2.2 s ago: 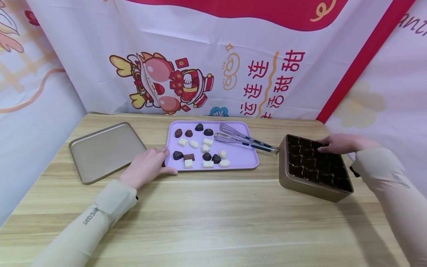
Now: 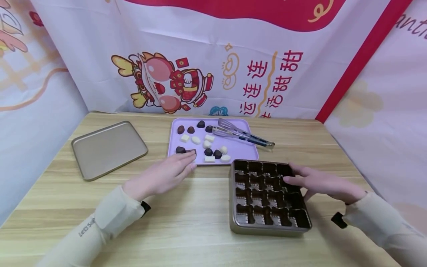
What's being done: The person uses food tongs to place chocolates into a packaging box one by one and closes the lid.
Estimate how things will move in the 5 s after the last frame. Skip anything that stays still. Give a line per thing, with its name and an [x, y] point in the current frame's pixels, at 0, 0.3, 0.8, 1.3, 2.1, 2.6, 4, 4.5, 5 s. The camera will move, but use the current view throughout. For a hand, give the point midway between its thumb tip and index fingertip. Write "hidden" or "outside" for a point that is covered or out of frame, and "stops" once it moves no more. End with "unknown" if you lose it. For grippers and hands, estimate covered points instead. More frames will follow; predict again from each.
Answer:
square metal chocolate box with compartments: [269, 197] [253, 199] [223, 202] [209, 207] stops
metal food tongs: [243, 135] [243, 135] [243, 135] [243, 135] [242, 134] [241, 133] [249, 149] stops
left hand: [193, 161] [193, 160] [192, 164] [181, 170] [183, 166] stops
right hand: [284, 169] [268, 169] [244, 170] [230, 173] [251, 146] [243, 142] [251, 154] stops

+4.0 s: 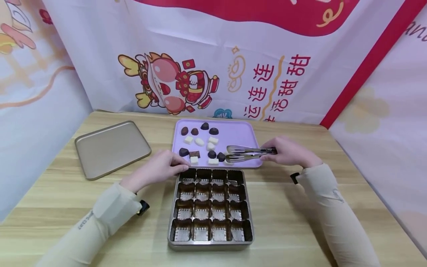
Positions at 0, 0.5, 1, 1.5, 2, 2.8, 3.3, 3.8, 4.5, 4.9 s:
metal food tongs: [255, 153] [253, 155] [254, 153] [254, 150] [247, 147] [217, 167] [217, 168] [248, 141] [253, 148] [252, 148]
oval white chocolate: [229, 160] [230, 160] [232, 156] [232, 151] [222, 148] [190, 172] [190, 180] stops
right hand: [256, 157] [254, 161] [255, 159] [256, 156] [248, 153] [222, 170] [223, 168] [249, 147] [252, 153] [254, 155]

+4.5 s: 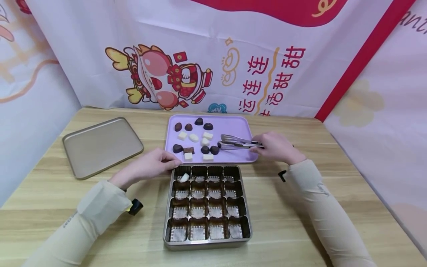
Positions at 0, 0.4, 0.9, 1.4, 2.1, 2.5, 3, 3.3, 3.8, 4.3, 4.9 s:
metal food tongs: [248, 144] [247, 143] [247, 141] [246, 140] [228, 159] [226, 164] [225, 166] [230, 150] [231, 152] stops
round white chocolate: [224, 145] [224, 145] [225, 142] [222, 139] [201, 163] [200, 171] [199, 179] stops
right hand: [247, 149] [249, 150] [247, 147] [248, 145] [234, 162] [233, 169] [230, 167] [233, 155] [238, 157] [237, 160] [240, 158]

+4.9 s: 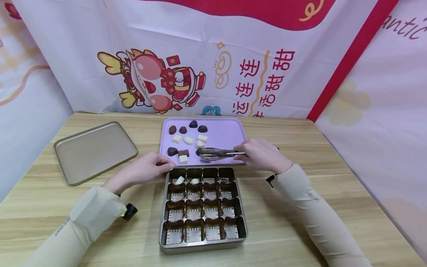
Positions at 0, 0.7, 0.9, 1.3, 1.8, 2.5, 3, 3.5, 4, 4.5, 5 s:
metal food tongs: [228, 154] [235, 147] [235, 150] [236, 162] [235, 165] [228, 148] [207, 149] [204, 151] [207, 150] [220, 146] [226, 143]
rectangular white chocolate: [206, 156] [211, 148] [210, 153] [212, 168] [211, 173] [209, 180] stops
square white chocolate: [183, 159] [183, 159] [183, 159] [183, 159] [183, 159] [183, 159] [183, 159] [183, 159] [185, 156] [198, 150] [205, 146]
right hand: [235, 159] [242, 152] [242, 156] [244, 166] [241, 168] [233, 152] [215, 153] [209, 155] [212, 155] [225, 152] [232, 149]

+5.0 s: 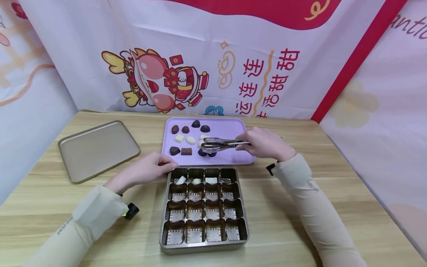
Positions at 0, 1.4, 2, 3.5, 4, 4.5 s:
metal food tongs: [229, 143] [248, 147] [253, 159] [251, 158] [240, 145] [237, 143]
square white chocolate: [207, 146] [225, 151] [229, 168] [227, 180] stops
right hand: [235, 150] [260, 153] [264, 165] [256, 163] [245, 148] [241, 149]

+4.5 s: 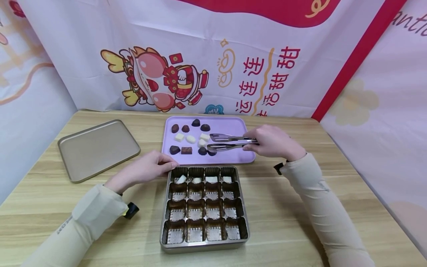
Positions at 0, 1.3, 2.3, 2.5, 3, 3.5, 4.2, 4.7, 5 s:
metal food tongs: [237, 142] [236, 147] [233, 146] [229, 147] [215, 159] [204, 177] [207, 174] [218, 143] [221, 142]
dark chocolate: [211, 151] [212, 152] [210, 150] [205, 151] [187, 165] [177, 189] [178, 195] stops
right hand: [241, 148] [237, 152] [238, 151] [234, 152] [222, 161] [212, 175] [216, 171] [224, 148] [225, 148]

